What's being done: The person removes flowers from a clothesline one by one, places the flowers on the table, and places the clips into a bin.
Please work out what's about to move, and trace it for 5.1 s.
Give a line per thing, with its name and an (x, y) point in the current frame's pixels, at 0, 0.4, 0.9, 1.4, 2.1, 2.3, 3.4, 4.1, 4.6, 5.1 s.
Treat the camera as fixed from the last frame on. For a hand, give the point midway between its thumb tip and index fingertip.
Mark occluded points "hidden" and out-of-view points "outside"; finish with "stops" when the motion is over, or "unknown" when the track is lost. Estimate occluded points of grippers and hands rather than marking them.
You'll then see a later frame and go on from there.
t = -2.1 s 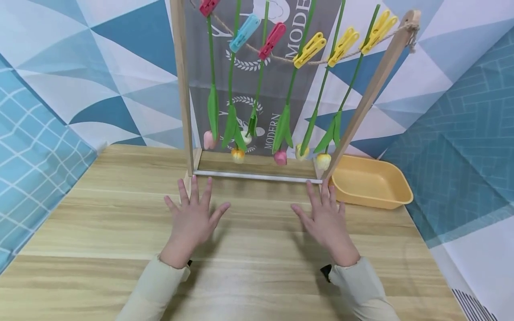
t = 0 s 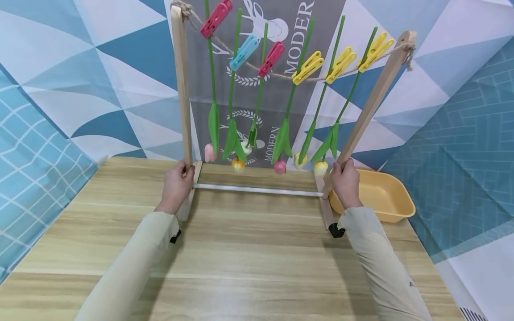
left hand: (187, 166) (185, 168) (184, 171) (185, 171) (183, 169) (181, 170) (185, 185) (187, 175) (190, 164) (191, 154)
right hand: (334, 163) (335, 164) (336, 166) (336, 168) (337, 166) (339, 167) (327, 189) (303, 186) (284, 177) (269, 163)

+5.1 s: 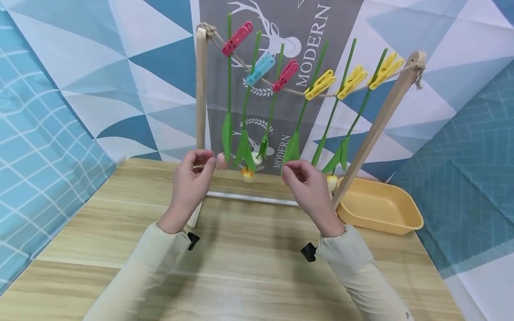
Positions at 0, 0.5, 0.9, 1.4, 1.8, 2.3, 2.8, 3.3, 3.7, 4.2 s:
pale pink tulip: (228, 119) (228, 119) (228, 119) (228, 119) (228, 119) (228, 119) (229, 117) (229, 121) (229, 124) (224, 132)
left hand: (208, 156) (209, 145) (213, 132) (215, 115) (219, 106) (224, 91) (225, 82) (227, 74) stops
right hand: (279, 167) (266, 155) (257, 144) (246, 128) (240, 122) (239, 112) (240, 103) (245, 69) (250, 20) (240, 12)

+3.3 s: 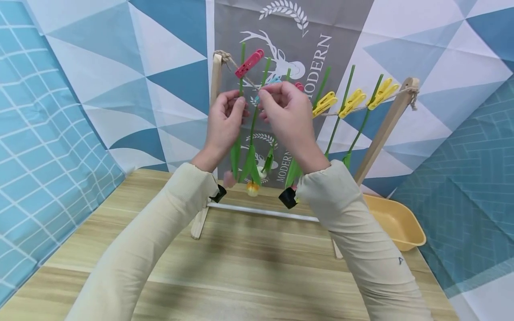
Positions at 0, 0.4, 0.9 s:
pale pink tulip: (239, 136) (238, 138) (233, 146)
right hand: (255, 90) (261, 49) (253, 42)

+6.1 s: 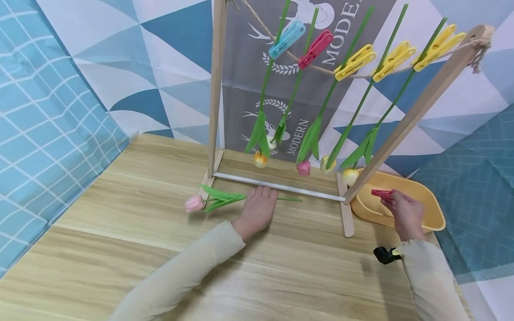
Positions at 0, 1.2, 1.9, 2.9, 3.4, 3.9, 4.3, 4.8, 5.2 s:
pale pink tulip: (242, 197) (255, 199) (257, 198) (259, 199) (259, 199) (256, 199) (260, 205) stops
red clothespin: (383, 194) (371, 198) hidden (370, 202) stops
left hand: (266, 202) (277, 208) (278, 208) (279, 209) (278, 211) (276, 212) (268, 210) (257, 200) (243, 190)
right hand: (388, 191) (376, 196) unknown

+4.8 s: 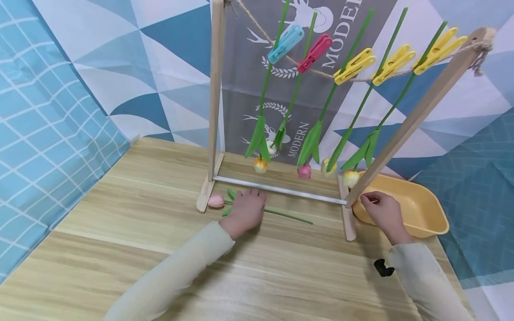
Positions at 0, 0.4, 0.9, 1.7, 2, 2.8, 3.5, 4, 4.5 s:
orange-yellow tulip: (262, 106) (262, 106) (262, 106) (262, 106) (262, 106) (262, 106) (267, 115) (264, 126) (265, 129)
left hand: (258, 204) (243, 194) (236, 179) (236, 147) (241, 132) (255, 88) (271, 68) stops
right hand: (360, 197) (345, 198) (326, 196) (304, 176) (303, 163) (298, 92) (298, 17) (292, 22) (286, 28)

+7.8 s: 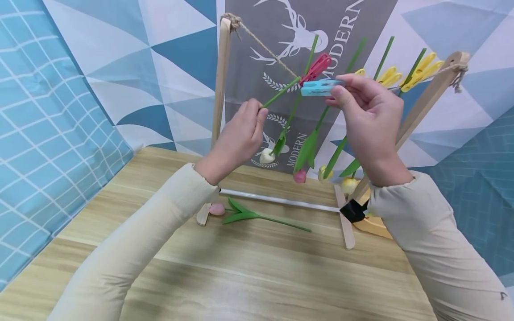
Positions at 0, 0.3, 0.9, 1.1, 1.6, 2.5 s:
orange-yellow tulip: hidden (221, 162) (236, 173) (242, 177) (246, 197) (248, 215)
light blue clothespin: hidden (338, 110) (348, 142) (351, 151) (370, 171) (387, 195)

